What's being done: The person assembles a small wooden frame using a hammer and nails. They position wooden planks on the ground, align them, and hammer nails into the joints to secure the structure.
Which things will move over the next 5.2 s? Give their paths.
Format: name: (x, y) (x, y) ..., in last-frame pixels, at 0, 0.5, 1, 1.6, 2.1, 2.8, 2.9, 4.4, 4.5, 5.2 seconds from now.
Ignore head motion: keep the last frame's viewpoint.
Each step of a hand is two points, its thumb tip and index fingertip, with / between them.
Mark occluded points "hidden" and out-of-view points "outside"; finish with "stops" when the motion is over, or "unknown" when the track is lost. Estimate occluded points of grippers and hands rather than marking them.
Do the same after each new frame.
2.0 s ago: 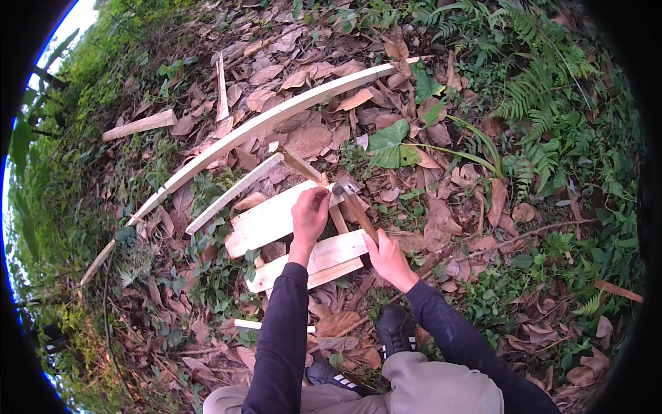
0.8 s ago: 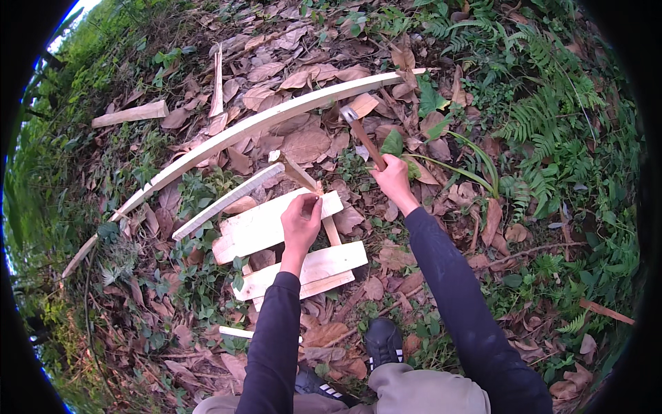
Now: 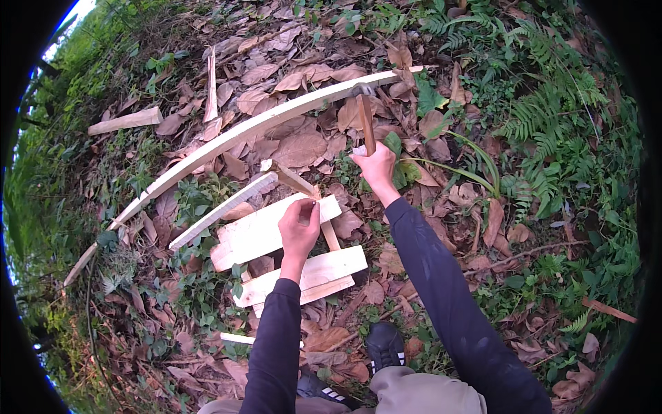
claw hammer with wooden handle: (367, 119) (385, 112) (399, 125) (365, 112) (370, 114) (407, 146) (407, 146) (384, 209) (382, 209) (381, 220)
small metal nail: (316, 202) (316, 204) (313, 206) (315, 205) (312, 203) hidden hidden (312, 231) (305, 231) (288, 222)
broad dry brown leaf: (354, 115) (350, 129) stops
left hand: (317, 206)/(312, 203) (317, 208)/(311, 205) (315, 209)/(309, 206) (316, 207)/(310, 204) (315, 206)/(311, 204) (345, 184)/(340, 175) (345, 181)/(339, 173) (307, 232)/(315, 230) (301, 233)/(309, 231) (291, 221)/(293, 219)
right hand: (355, 152)/(364, 150) (383, 145)/(388, 142) (365, 146)/(373, 149) (351, 144)/(360, 144) (355, 146)/(363, 146) (378, 166)/(392, 166) (378, 168)/(391, 168) (358, 232)/(370, 236) (357, 233)/(369, 237) (361, 248)/(372, 249)

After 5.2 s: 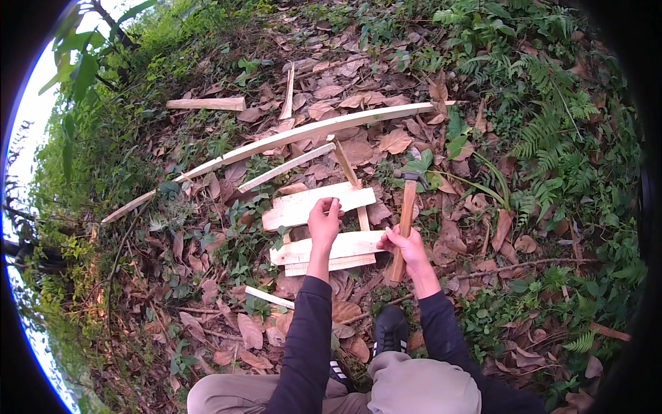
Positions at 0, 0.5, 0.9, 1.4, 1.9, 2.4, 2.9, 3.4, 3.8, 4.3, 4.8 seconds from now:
claw hammer with wooden handle: (408, 208) (409, 230) (406, 232) (403, 223) (398, 209) (398, 212) (396, 218) (405, 212) (398, 219) (389, 210) (389, 203)
small metal nail: (335, 200) (360, 193) stops
left hand: (338, 199)/(339, 199) (361, 196)/(359, 191) stops
right hand: (388, 228)/(397, 232) (394, 256)/(402, 260) (395, 252)/(398, 261) (396, 243)/(398, 250) (392, 237)/(393, 240) (394, 233)/(397, 243) (386, 244)/(383, 248) (394, 236)/(394, 244) (384, 245)/(401, 249) (391, 228)/(399, 230) (398, 223)/(408, 225)

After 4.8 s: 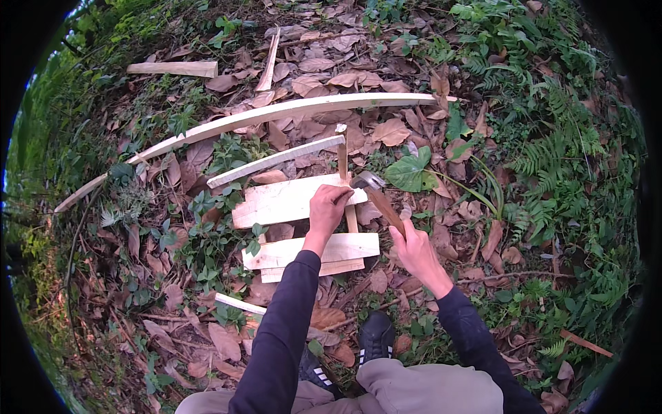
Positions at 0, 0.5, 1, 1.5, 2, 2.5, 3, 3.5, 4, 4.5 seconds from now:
claw hammer with wooden handle: (384, 205) (382, 210) (388, 205) (381, 207) (380, 212) (385, 207) (383, 206) (380, 212) (390, 223) (382, 206)
left hand: (351, 193)/(348, 189) (350, 194)/(347, 189) (350, 194)/(347, 190) (350, 194)/(348, 190) (348, 194)/(346, 190) (349, 196)/(347, 191) (348, 196)/(347, 192) (348, 196)/(347, 192) (318, 198)/(296, 173) (318, 197)/(298, 177)
right hand: (393, 229)/(402, 230) (391, 230)/(401, 229) (393, 229)/(401, 226) (390, 229)/(400, 231) (386, 235)/(394, 238) (390, 231)/(400, 231) (391, 230)/(402, 230) (389, 232)/(399, 231) (388, 242)/(393, 243) (388, 223)/(398, 224)

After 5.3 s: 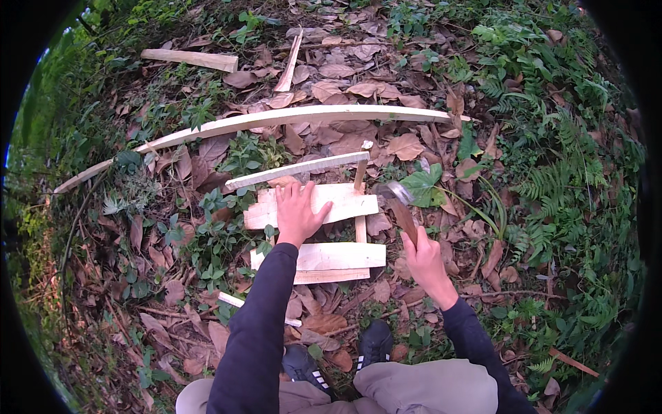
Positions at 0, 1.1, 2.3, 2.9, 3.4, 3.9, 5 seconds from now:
claw hammer with wooden handle: (403, 215) (388, 212) (364, 256) (367, 257) (379, 256) (373, 262) (401, 211)
left hand: (330, 203)/(311, 182) (330, 204)/(311, 182) (321, 219)/(303, 179) (317, 227)/(306, 179) (327, 223)/(317, 182) (319, 220)/(298, 210) (319, 220)/(302, 210)
right hand: (404, 238)/(414, 236) (394, 232)/(405, 232) (366, 276)/(374, 273) (371, 276)/(383, 273) (379, 277)/(390, 274) (377, 283)/(386, 280) (399, 230)/(409, 228)

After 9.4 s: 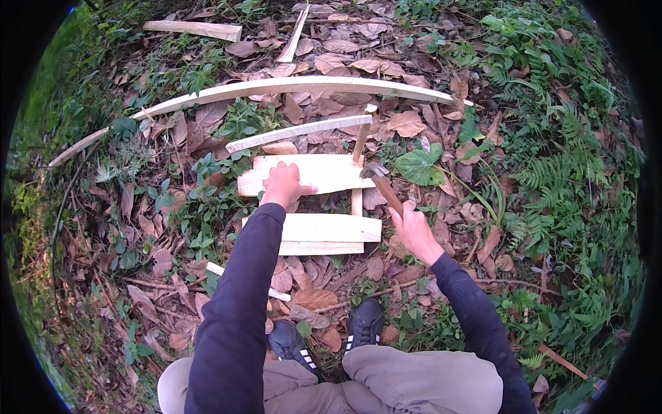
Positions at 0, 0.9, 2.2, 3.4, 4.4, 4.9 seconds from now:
claw hammer with wooden handle: (387, 191) (410, 173) (383, 201) (379, 194) (377, 238) (369, 246)
left hand: (313, 191)/(294, 179) (308, 193)/(288, 184) (315, 190)/(294, 180) (310, 190)/(289, 182) (357, 183)/(351, 175) (399, 150)/(398, 142)
right hand: (394, 209)/(405, 211) (400, 201)/(407, 204) (388, 215)/(399, 215) (383, 210)/(394, 212) (374, 257)/(378, 261) (367, 263)/(371, 269)

